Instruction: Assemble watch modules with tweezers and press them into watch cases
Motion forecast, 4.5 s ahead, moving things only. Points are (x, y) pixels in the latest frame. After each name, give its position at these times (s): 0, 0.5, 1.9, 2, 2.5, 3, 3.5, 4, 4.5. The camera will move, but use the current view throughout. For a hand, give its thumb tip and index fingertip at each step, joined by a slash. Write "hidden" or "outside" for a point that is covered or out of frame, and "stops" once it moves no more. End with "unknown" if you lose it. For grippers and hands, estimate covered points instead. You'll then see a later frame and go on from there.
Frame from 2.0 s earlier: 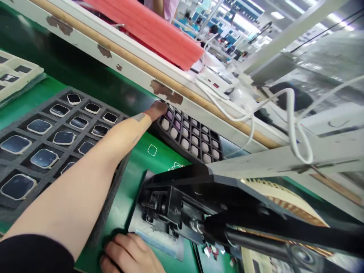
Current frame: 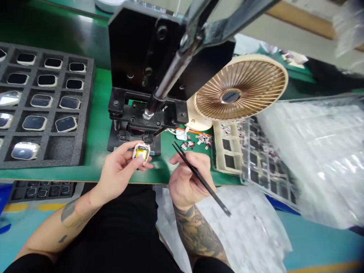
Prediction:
black tweezers: (201, 179) (177, 172) outside outside (162, 155) stops
watch module with yellow battery: (141, 153) (139, 152) (139, 158) (141, 159) (140, 163) (139, 164) (142, 164) stops
small flex cable piece: hidden hidden hidden hidden hidden hidden (224, 122) (257, 126) (151, 163)
left hand: (145, 155)/(143, 143) (147, 154)/(144, 141) (144, 157)/(140, 142) (146, 161)/(142, 143) (144, 166)/(143, 158) (144, 167)/(142, 159) (147, 166)/(144, 156) (148, 167)/(147, 159) (151, 169)/(151, 168)
right hand: (183, 165)/(187, 155) (161, 165)/(162, 159) outside outside (181, 158)/(175, 150) (285, 156)/(293, 144) (231, 124)/(228, 118) (260, 128)/(253, 122) (151, 165)/(150, 164)

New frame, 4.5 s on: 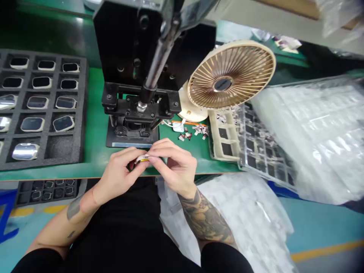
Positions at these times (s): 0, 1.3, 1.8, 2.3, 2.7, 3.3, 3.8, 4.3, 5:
watch module with yellow battery: (142, 159) (136, 163) (136, 158) (137, 154) (137, 150) (142, 155) (142, 155) (135, 129) hidden
cream watch back cover: hidden hidden (269, 252) (277, 234) (148, 154) (143, 152) (142, 153) (136, 128) hidden
press lever with red handle: (182, 14) (182, 14) (182, 14) (182, 14) (182, 14) (182, 14) (182, 14) (182, 14) (178, 30)
left hand: (149, 162)/(149, 161) (142, 165)/(143, 163) unknown
right hand: (148, 157)/(147, 156) (146, 173)/(142, 162) (263, 245)/(261, 237) (278, 234)/(272, 222) (151, 160)/(151, 151) (149, 155)/(144, 150) (148, 151)/(144, 151) (174, 131)/(174, 120) unknown

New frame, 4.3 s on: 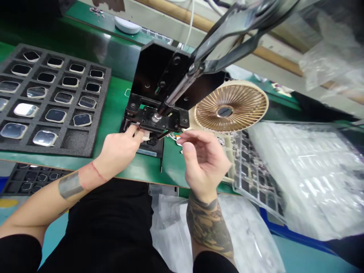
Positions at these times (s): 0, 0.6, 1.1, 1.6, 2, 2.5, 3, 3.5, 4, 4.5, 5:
black tweezers: (162, 158) (162, 158) (162, 158) (169, 156) (207, 174) (182, 173) (174, 166) (193, 174) (183, 169) (351, 215) (168, 154)
watch module with yellow battery: (82, 119) (82, 119) (82, 118) (126, 148) (149, 159) (148, 157) (147, 158) (145, 155) (149, 155) (154, 163) (149, 165)
press lever with red handle: (253, 21) (232, 67) (220, 94) stops
left hand: (138, 139)/(143, 132) (142, 146)/(146, 130) (85, 122)/(83, 121) (121, 151)/(122, 134) (152, 160)/(152, 152) (152, 160)/(153, 147) (152, 160)/(152, 148) (150, 155)/(149, 146) (145, 151)/(150, 146) (158, 166)/(156, 154) (153, 168)/(150, 161)

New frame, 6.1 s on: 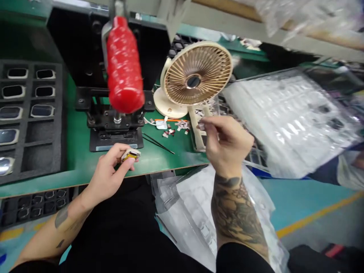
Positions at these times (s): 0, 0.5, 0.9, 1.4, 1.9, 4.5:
watch module with yellow battery: (131, 155) (135, 165) (135, 168) (132, 160) (128, 157) (134, 157)
small flex cable piece: (201, 124) (136, 154) (136, 158) (139, 153) (132, 153) hidden
left hand: (134, 158)/(134, 153) (140, 168)/(144, 168) (139, 171)/(144, 171) (136, 162)/(138, 159) (134, 159)/(136, 159) (145, 167)/(135, 142)
right hand: (208, 124)/(200, 121) (144, 152)/(129, 151) (136, 156)/(137, 152) (143, 149)/(140, 149) (134, 158)/(130, 151) (275, 224)/(271, 215)

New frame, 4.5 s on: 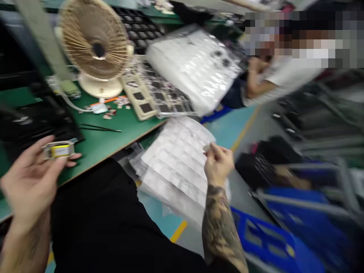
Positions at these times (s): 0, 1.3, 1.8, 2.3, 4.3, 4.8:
watch module with yellow battery: (60, 150) (53, 152) (45, 148) (43, 167) hidden hidden
cream watch back cover: (208, 149) (52, 150) (45, 147) (43, 166) hidden hidden
left hand: (76, 154)/(56, 134) (51, 154)/(49, 144) (53, 152)/(41, 140) (53, 172)/(36, 161) outside outside
right hand: (209, 148)/(207, 143) (59, 149)/(50, 149) unknown

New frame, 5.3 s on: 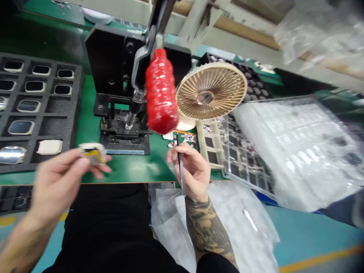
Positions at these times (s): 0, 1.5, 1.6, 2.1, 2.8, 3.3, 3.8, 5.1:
black tweezers: (180, 163) (132, 153) (133, 153) (153, 175) (150, 167) (161, 161) (318, 214) (164, 160)
watch module with yellow battery: (93, 153) (122, 151) (123, 151) (121, 154) (122, 155) (119, 153) (122, 157) (131, 162)
left hand: (83, 152)/(93, 146) (120, 152)/(125, 140) (121, 153)/(125, 142) (124, 154)/(121, 148) (126, 157)/(125, 146) (122, 154)/(122, 139) (126, 156)/(124, 143) (133, 164)/(132, 156)
right hand: (178, 164)/(174, 149) (125, 160)/(115, 154) (127, 159)/(118, 152) (146, 177)/(142, 160) (135, 162)/(132, 158) (153, 161)/(153, 155) (304, 195)/(286, 201) (235, 140)/(227, 132)

